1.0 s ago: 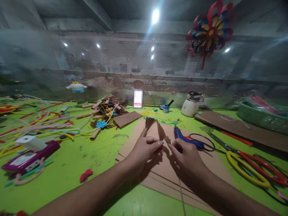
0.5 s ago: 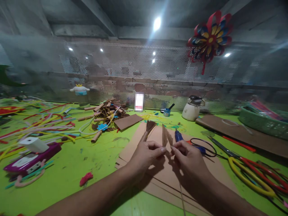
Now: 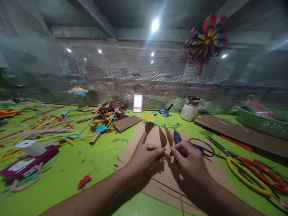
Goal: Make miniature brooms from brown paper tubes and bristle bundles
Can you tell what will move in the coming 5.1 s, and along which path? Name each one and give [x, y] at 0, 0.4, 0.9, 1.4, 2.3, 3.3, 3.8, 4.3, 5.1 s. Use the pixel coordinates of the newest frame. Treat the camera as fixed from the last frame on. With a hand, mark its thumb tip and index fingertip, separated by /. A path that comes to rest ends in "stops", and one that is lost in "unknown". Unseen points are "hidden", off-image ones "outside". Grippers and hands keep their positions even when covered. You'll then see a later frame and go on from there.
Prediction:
miniature broom with brown paper handle: [143, 138] [143, 138] [143, 138] [143, 138] [143, 138] [143, 138] [142, 139] [140, 145] [136, 134]
brown paper bristle bundle: [162, 137] [163, 138] [162, 137] [160, 138] hidden [156, 139] [158, 153] stops
brown paper bristle bundle: [169, 137] [169, 137] [169, 137] [170, 138] [168, 138] [168, 138] [164, 145] [165, 148] [165, 148]
left hand: [166, 149]/[166, 155] [166, 149]/[167, 156] [165, 148]/[165, 156] [164, 149]/[160, 152] unknown
right hand: [172, 149]/[174, 155] [172, 151]/[175, 158] [172, 151]/[175, 158] [172, 150]/[175, 158] [170, 151]/[173, 159] [170, 150]/[172, 155] [170, 155]/[169, 156] [172, 161]/[170, 162] [193, 145]/[190, 144]

